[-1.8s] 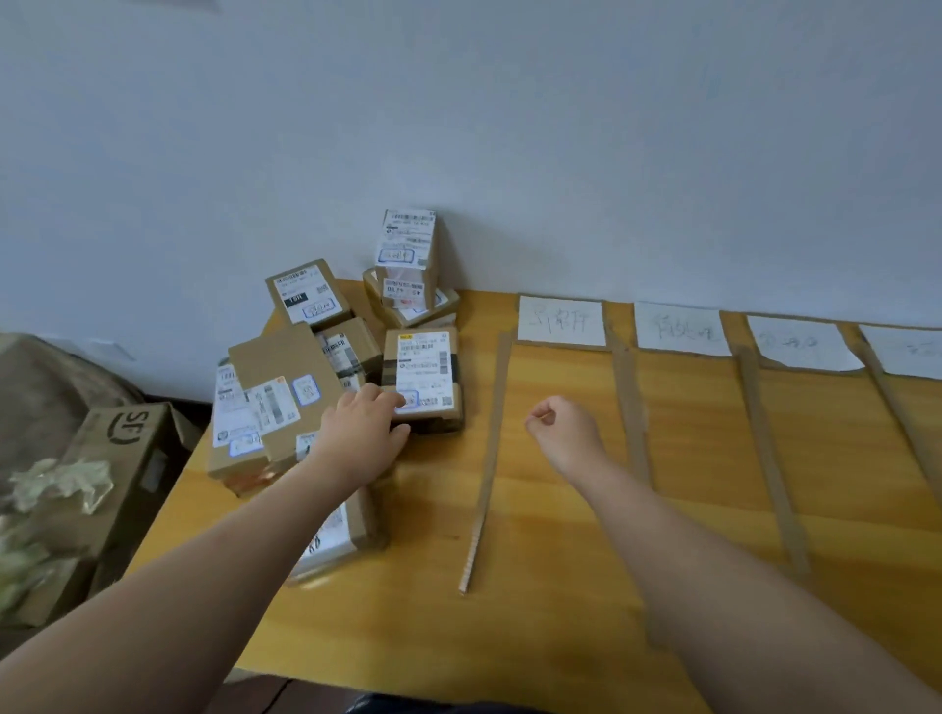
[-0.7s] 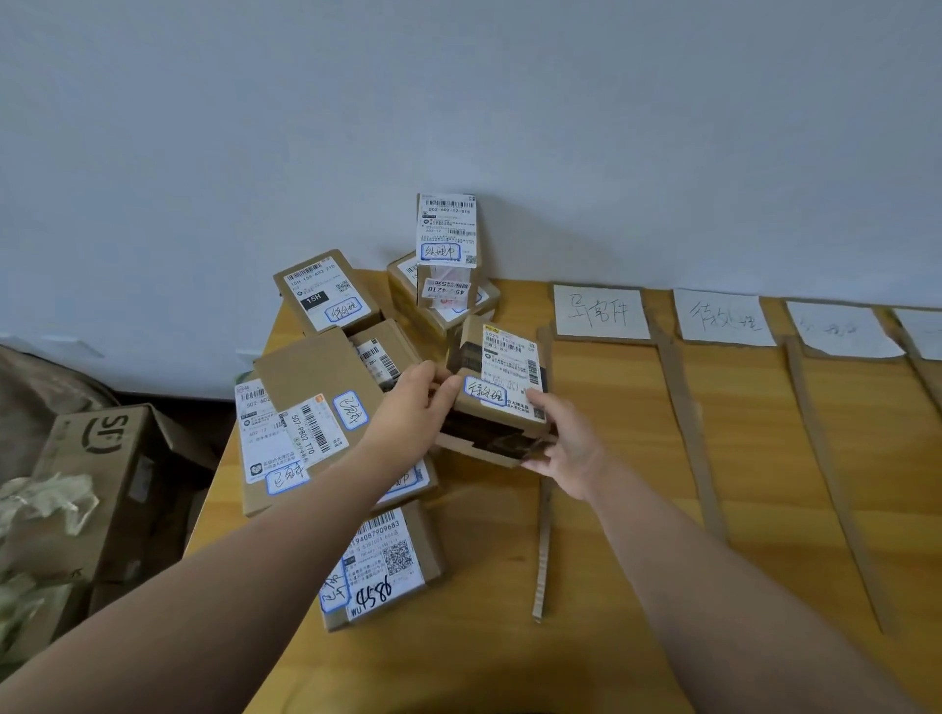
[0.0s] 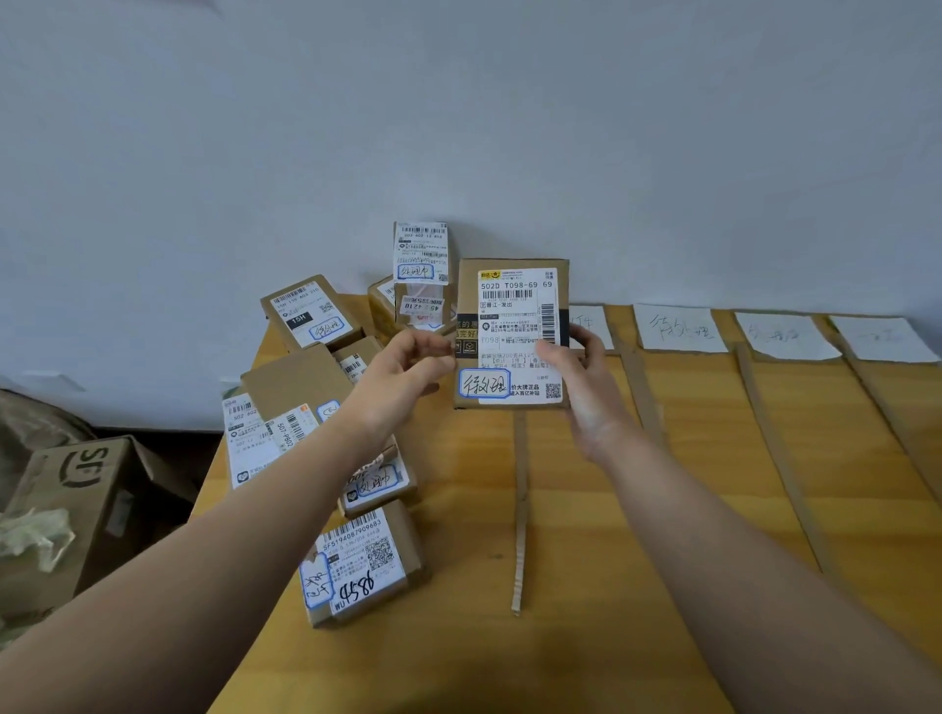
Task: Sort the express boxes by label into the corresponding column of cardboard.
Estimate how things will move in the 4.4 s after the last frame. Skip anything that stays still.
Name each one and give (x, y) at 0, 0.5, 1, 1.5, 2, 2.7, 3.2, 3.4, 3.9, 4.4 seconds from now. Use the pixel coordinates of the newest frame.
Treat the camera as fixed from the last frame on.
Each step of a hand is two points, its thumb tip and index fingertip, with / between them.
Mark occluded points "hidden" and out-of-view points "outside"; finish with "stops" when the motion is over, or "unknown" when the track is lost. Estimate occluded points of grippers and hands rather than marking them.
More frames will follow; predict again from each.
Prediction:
cardboard box with black tape: (512, 334) (520, 331) (582, 339) (739, 388) (743, 416) (718, 381) (723, 383) (730, 382) (728, 392) (728, 392)
left hand: (449, 360)/(453, 345) (461, 349)/(461, 338) (527, 359)/(526, 350) (681, 386)/(678, 381) (701, 401)/(698, 397) (684, 367)/(684, 366) (691, 365)/(692, 363) (692, 360)/(691, 357) (585, 352)/(584, 346) (438, 324)/(379, 305)
right hand: (532, 348)/(552, 328) (544, 346)/(556, 328) (605, 347)/(621, 332) (776, 390)/(779, 383) (777, 412)/(777, 411) (749, 377)/(759, 372) (761, 375)/(770, 374) (774, 366)/(782, 368) (686, 359)/(682, 345) (516, 339)/(511, 325)

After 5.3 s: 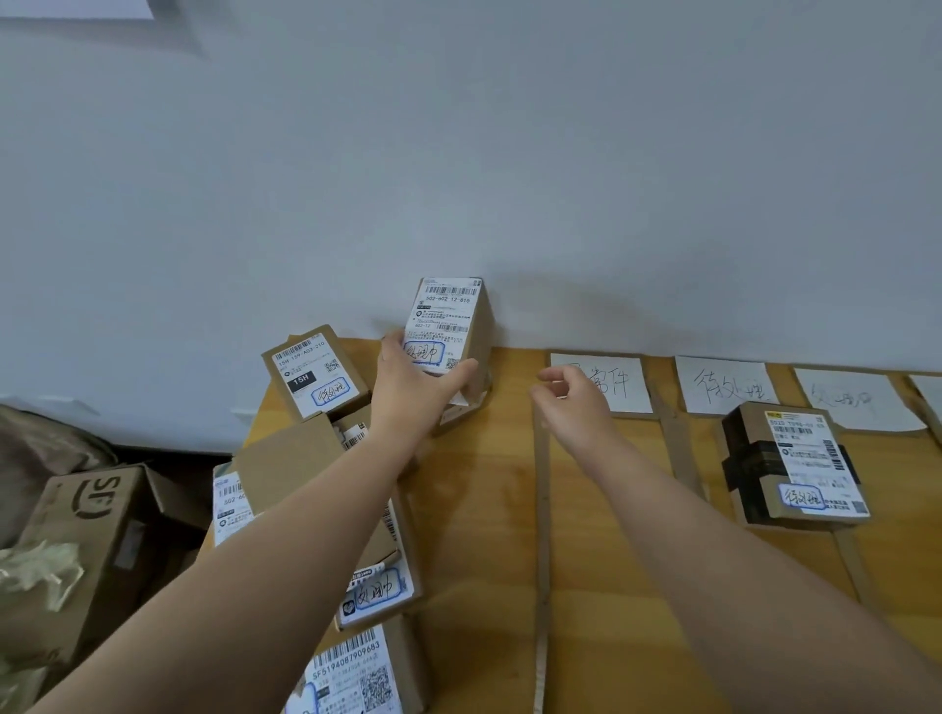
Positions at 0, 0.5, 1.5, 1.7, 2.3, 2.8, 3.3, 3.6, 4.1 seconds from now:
tall narrow box with white label: (447, 333) (565, 345) (869, 440) (881, 454) (812, 454) (913, 478) outside (938, 513) (915, 484)
left hand: (475, 361)/(410, 330) (613, 446)/(515, 355) (866, 537)/(893, 539) (905, 549)/(915, 550) (788, 464)/(812, 468) (894, 482)/(913, 481) outside outside outside
right hand: (535, 383)/(536, 371) (596, 375)/(616, 355) outside/(930, 435) outside (903, 485)/(871, 475) outside outside outside outside

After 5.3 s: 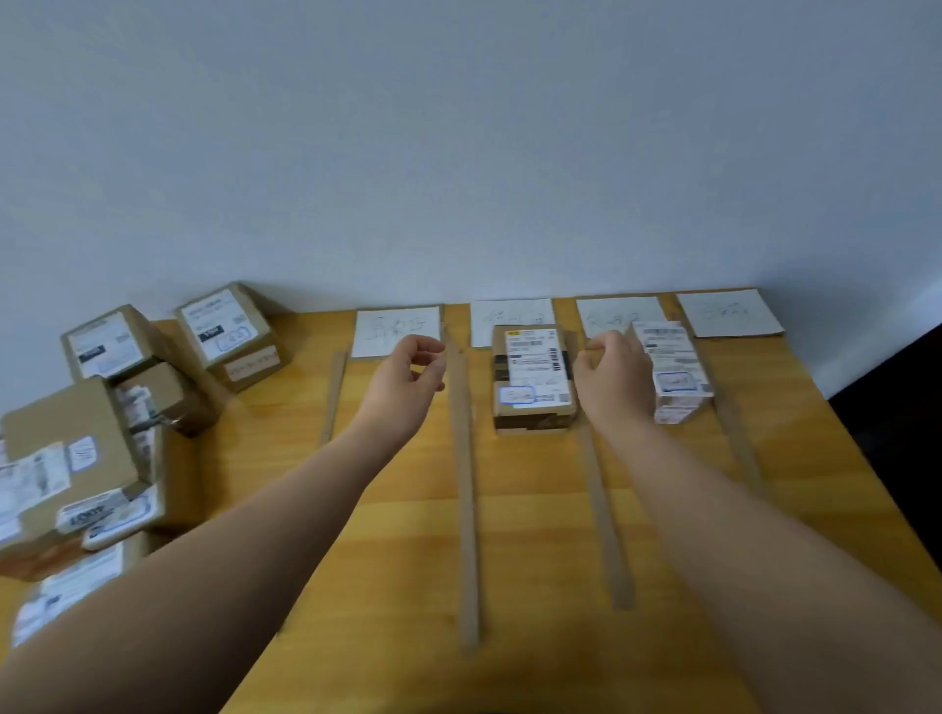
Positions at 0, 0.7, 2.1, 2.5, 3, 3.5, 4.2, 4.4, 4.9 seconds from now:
flat wide cardboard box: (66, 458) (66, 458) (152, 421) (135, 350) (132, 352) (211, 357) (477, 381) (516, 377) (595, 334)
left hand: (438, 354)/(443, 345) (179, 419)/(189, 414) (95, 439)/(57, 404) (11, 352)/(38, 350) (5, 355)/(38, 352) (70, 356)/(99, 361) (368, 396)/(374, 408) (417, 389)/(424, 406) (505, 337)/(511, 347)
right hand: (587, 349)/(592, 343) (307, 410)/(309, 399) (167, 424)/(204, 401) (169, 314)/(182, 303) (158, 309)/(163, 295) (273, 335)/(303, 324) (634, 399)/(630, 396) (650, 402)/(651, 401) (686, 356)/(698, 358)

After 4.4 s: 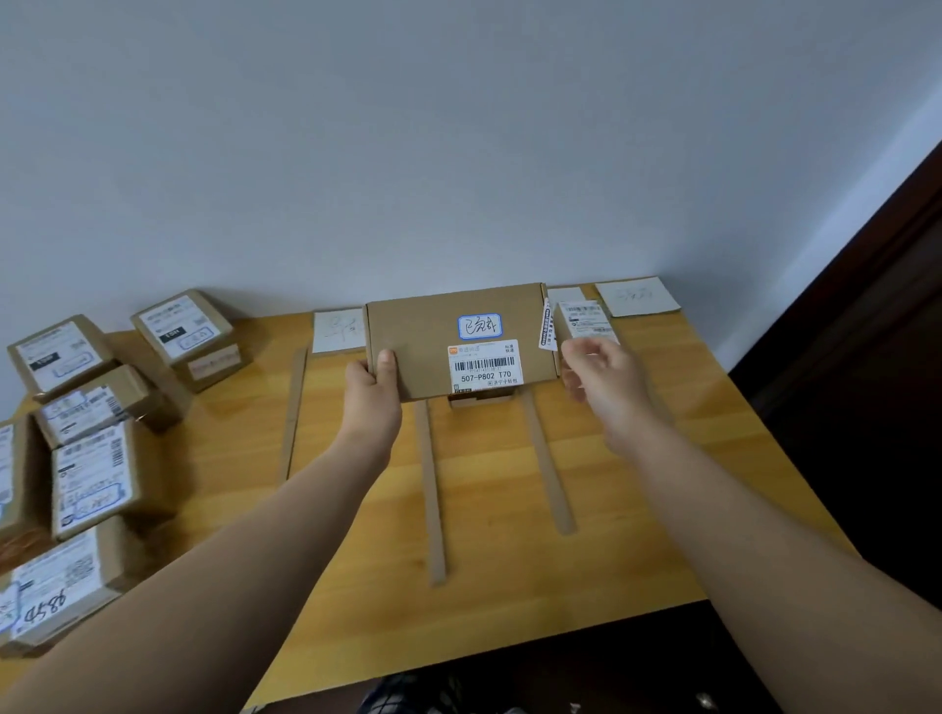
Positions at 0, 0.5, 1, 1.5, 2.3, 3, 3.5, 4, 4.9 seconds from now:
flat wide cardboard box: (461, 342) (523, 308) (590, 312) (685, 329) (653, 366) (648, 350) (677, 336) stops
left hand: (378, 346)/(384, 364) (449, 307)/(455, 318) (531, 315)/(528, 321) (624, 313)/(615, 308) (630, 310)/(625, 306) (623, 306)/(616, 298) (536, 321)/(525, 309) (322, 378)/(318, 361) (164, 383)/(169, 376)
right hand: (564, 342)/(565, 345) (591, 312)/(602, 317) (642, 296)/(656, 301) (743, 308)/(760, 310) (698, 344)/(725, 343) (705, 328)/(725, 319) (637, 308)/(637, 294) (451, 355)/(449, 343) (289, 359)/(294, 350)

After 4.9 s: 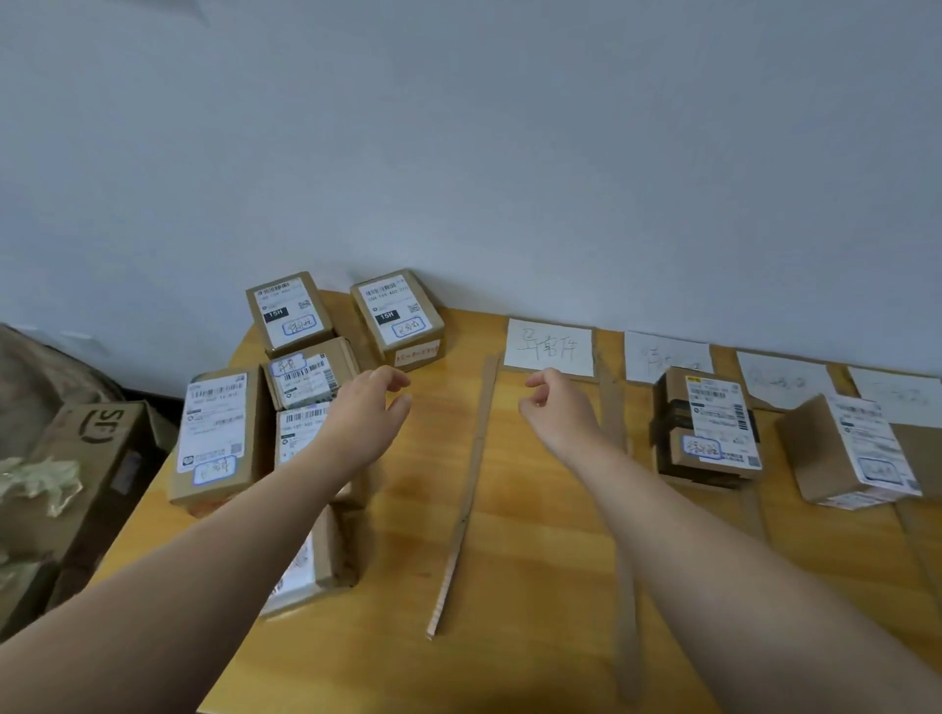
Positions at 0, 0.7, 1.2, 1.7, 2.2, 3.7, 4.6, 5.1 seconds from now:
cardboard box with 15H label and yellowish tape: (399, 318) (399, 318) (395, 312) (399, 314) (416, 310) (718, 454) outside outside
left hand: (409, 391)/(407, 379) (347, 344)/(352, 340) (351, 344)/(357, 340) (346, 341)/(351, 337) (395, 317)/(366, 314) (715, 465)/(675, 416) outside/(920, 495) outside
right hand: (527, 394)/(527, 380) (397, 355)/(453, 321) (366, 349)/(441, 309) (369, 349)/(442, 306) (388, 369)/(476, 308) (792, 457)/(765, 453) outside outside

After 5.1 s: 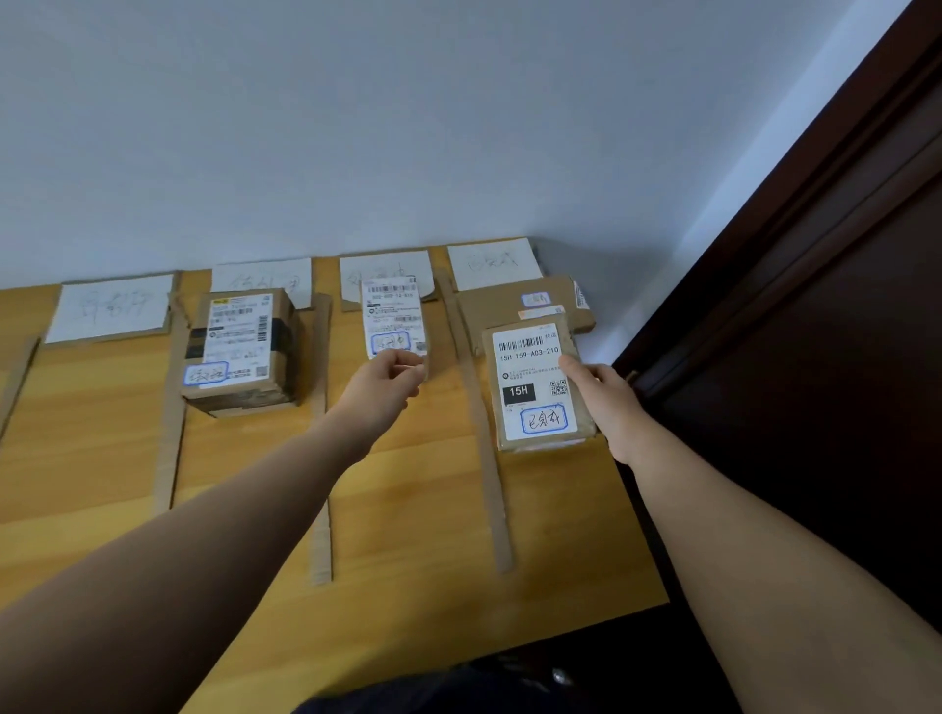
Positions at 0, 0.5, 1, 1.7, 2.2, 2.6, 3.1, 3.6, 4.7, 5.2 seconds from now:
cardboard box with 15H label and yellowish tape: (537, 383) (537, 403) (521, 386) (531, 375) (565, 355) stops
left hand: (421, 364)/(424, 362) (462, 349)/(461, 348) (451, 341)/(451, 340) (400, 333)/(402, 330) (122, 364)/(139, 354) outside outside outside outside outside
right hand: (560, 357)/(565, 369) (567, 368)/(565, 381) (554, 347)/(558, 362) (550, 318)/(557, 327) (322, 320)/(329, 311) (29, 387)/(56, 366) outside outside outside outside

